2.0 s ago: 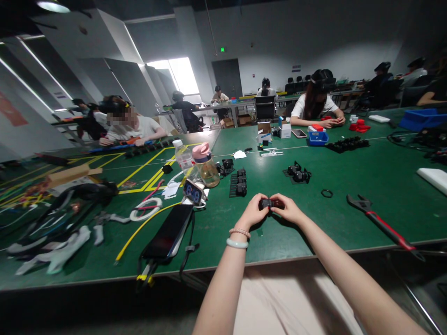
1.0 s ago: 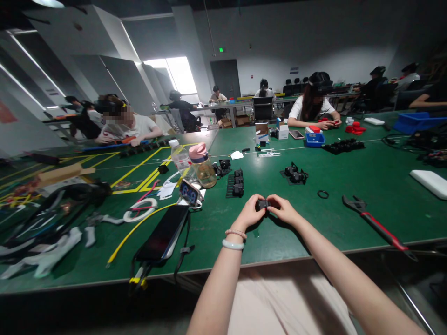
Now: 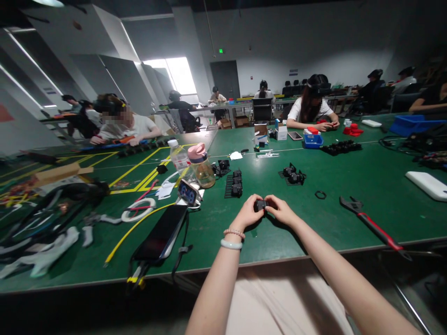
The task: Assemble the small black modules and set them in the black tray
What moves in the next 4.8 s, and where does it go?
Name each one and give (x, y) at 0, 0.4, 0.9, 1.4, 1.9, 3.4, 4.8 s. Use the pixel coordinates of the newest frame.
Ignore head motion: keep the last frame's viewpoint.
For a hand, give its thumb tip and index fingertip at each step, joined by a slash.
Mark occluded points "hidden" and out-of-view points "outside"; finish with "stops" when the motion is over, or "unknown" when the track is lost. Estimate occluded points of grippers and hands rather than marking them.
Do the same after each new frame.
small black module: (261, 205) (260, 203) (260, 199) (259, 200) (260, 198) (258, 180) (250, 172)
left hand: (264, 210)/(265, 203) (264, 209)/(265, 200) (262, 205)/(259, 193) (262, 207)/(257, 202) (261, 208)/(258, 201) (273, 195)/(261, 189) (265, 183)/(252, 178)
right hand: (268, 209)/(265, 203) (269, 207)/(265, 200) (273, 200)/(270, 195) (283, 192)/(280, 193) (283, 192)/(280, 194) stops

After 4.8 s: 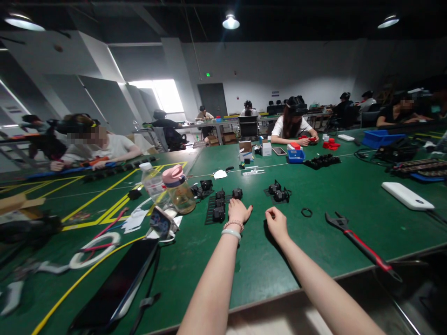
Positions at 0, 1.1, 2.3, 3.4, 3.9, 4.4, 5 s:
small black module: (281, 195) (281, 194) (267, 211) (246, 225) stops
left hand: (252, 205)/(238, 200) (252, 206)/(234, 199) (252, 217)/(241, 207) (243, 232)/(243, 216) (248, 234)/(245, 222) stops
right hand: (269, 213)/(266, 215) (277, 208)/(277, 201) (261, 227)/(262, 226) (264, 225)/(261, 215) (261, 231)/(256, 230) (260, 231)/(255, 227) (257, 235)/(256, 230)

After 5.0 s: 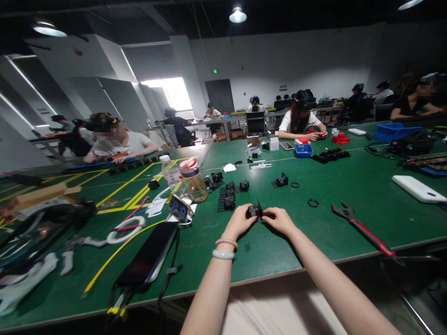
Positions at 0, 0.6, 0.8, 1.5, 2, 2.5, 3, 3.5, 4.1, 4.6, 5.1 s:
black ring nut: (313, 203) (313, 203) (313, 203) (313, 203) (313, 203) (313, 203) (313, 203) (304, 202) (268, 215) stops
left hand: (257, 218)/(255, 207) (259, 218)/(257, 207) (258, 218)/(256, 208) (259, 218)/(258, 209) (260, 217)/(259, 208) (265, 221)/(259, 200) stops
right hand: (264, 219)/(263, 215) (265, 219)/(264, 216) (265, 219)/(264, 210) (268, 221)/(261, 207) (267, 216)/(261, 207) (267, 216)/(261, 207) (281, 207)/(280, 197) (294, 208)/(300, 203) (270, 221)/(268, 218) (270, 220)/(266, 210) (273, 219)/(269, 208)

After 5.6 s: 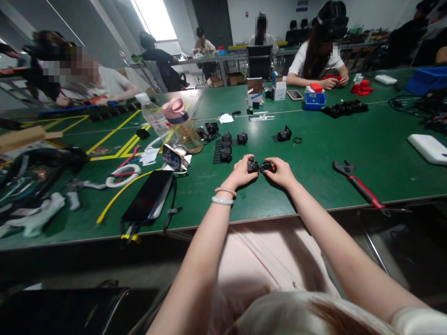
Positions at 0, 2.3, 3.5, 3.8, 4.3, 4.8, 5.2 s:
black ring nut: (266, 167) (264, 171) (257, 162) stops

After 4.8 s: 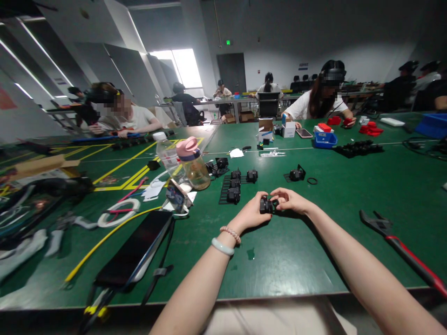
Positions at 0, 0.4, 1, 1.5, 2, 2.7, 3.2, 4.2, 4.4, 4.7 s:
right hand: (280, 210)/(272, 195) (278, 210)/(272, 196) (277, 212)/(271, 197) (276, 211)/(272, 199) (276, 211)/(271, 200) (275, 211)/(271, 201) (274, 209)/(271, 200) stops

